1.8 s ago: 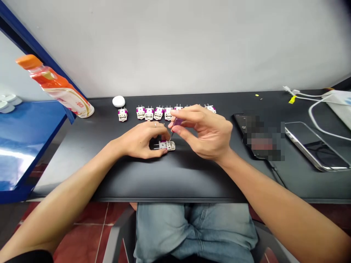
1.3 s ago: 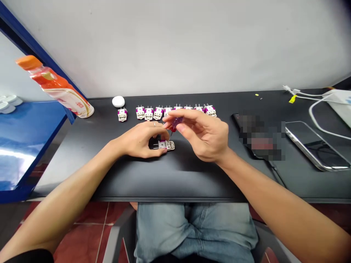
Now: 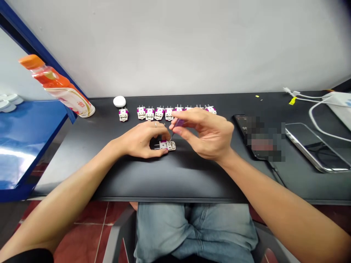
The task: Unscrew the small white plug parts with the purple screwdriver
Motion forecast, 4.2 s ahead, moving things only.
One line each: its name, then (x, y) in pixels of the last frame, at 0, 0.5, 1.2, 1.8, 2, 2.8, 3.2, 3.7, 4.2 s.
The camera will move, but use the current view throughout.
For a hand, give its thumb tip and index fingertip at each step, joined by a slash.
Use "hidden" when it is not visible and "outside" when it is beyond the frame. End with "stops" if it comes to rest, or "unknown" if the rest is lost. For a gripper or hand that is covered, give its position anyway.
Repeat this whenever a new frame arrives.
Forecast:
purple screwdriver: (178, 124) (177, 125) (176, 126) (179, 121) (179, 121) (181, 121) (185, 117) (182, 121) (180, 125)
left hand: (166, 150)/(166, 144) (166, 150)/(166, 144) (166, 149)/(165, 144) (166, 151)/(166, 144) (166, 151)/(166, 144) (166, 150)/(166, 144) (168, 144)/(166, 144) (159, 122)/(161, 121) (168, 151)/(167, 141)
right hand: (173, 132)/(171, 117) (177, 129)/(170, 113) (174, 133)/(169, 115) (177, 125)/(170, 107) (174, 128)/(171, 107) (178, 128)/(169, 107) (183, 123)/(178, 108) (173, 132)/(175, 111) (170, 136)/(175, 117)

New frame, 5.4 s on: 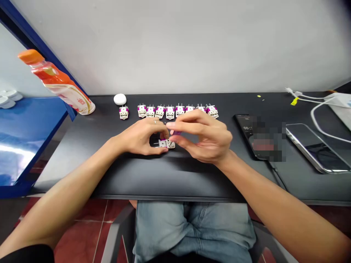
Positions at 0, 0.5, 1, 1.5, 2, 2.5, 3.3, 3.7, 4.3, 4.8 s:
right hand: (169, 140)/(164, 128) (176, 130)/(167, 116) (172, 136)/(169, 126) (177, 130)/(173, 114) (171, 138)/(168, 127) (177, 132)/(170, 114) (173, 137)/(168, 122) (171, 139)/(170, 127) (172, 138)/(168, 125) (174, 135)/(168, 123)

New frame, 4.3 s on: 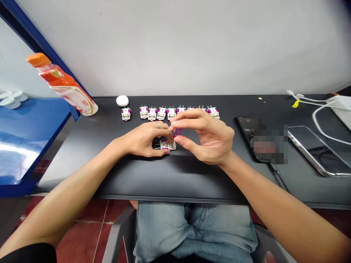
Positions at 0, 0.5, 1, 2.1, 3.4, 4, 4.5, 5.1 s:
purple screwdriver: (178, 132) (177, 131) (177, 130) (178, 132) (181, 127) (197, 115) (195, 116) (189, 119)
white and purple plug part: (168, 145) (168, 146) (167, 146) (168, 146) (168, 146) (167, 146) (148, 135) (130, 125)
left hand: (167, 150)/(169, 146) (168, 150)/(170, 146) (167, 150)/(170, 146) (168, 150)/(169, 146) (168, 152)/(170, 146) (165, 130)/(168, 125) (150, 138)/(153, 130) (138, 132)/(135, 122)
right hand: (174, 139)/(171, 127) (176, 136)/(170, 124) (177, 136)/(170, 120) (172, 139)/(170, 129) (178, 136)/(173, 115) (190, 123)/(194, 102) (188, 123)/(189, 106) (182, 126)/(182, 111)

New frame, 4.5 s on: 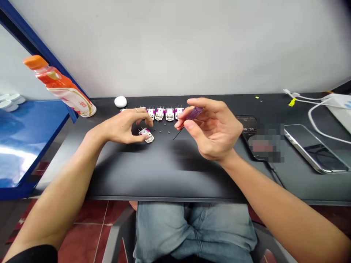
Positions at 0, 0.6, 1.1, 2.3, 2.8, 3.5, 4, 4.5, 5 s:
purple screwdriver: (192, 115) (186, 119) (186, 119) (182, 125) (175, 131) (175, 124) (175, 130) stops
white and purple plug part: (146, 135) (129, 125) (134, 115) stops
white and purple plug part: (142, 110) (142, 110) (142, 110) (163, 148) (166, 148) stops
left hand: (149, 138)/(152, 130) (137, 132)/(134, 122) (137, 121)/(138, 110) (167, 158)/(165, 139) (166, 152)/(163, 144) stops
right hand: (186, 123)/(186, 106) (180, 126)/(179, 111) (179, 126)/(178, 111) (173, 134)/(175, 115) (166, 135)/(163, 122) (175, 131)/(164, 112) (172, 136)/(166, 125) (175, 133)/(166, 118) (172, 136)/(168, 122)

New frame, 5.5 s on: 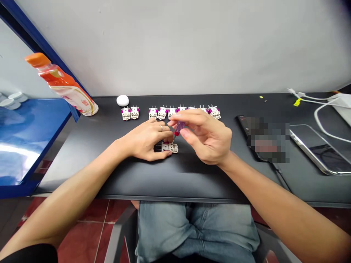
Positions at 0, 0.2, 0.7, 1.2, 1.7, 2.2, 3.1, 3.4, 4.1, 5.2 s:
right hand: (179, 132)/(172, 116) (177, 133)/(172, 118) (177, 134)/(172, 121) (179, 132)/(173, 115) (177, 134)/(171, 116) (178, 131)/(170, 114) (175, 135)/(171, 118) (176, 135)/(172, 118) (176, 135)/(168, 123) (177, 135)/(171, 119)

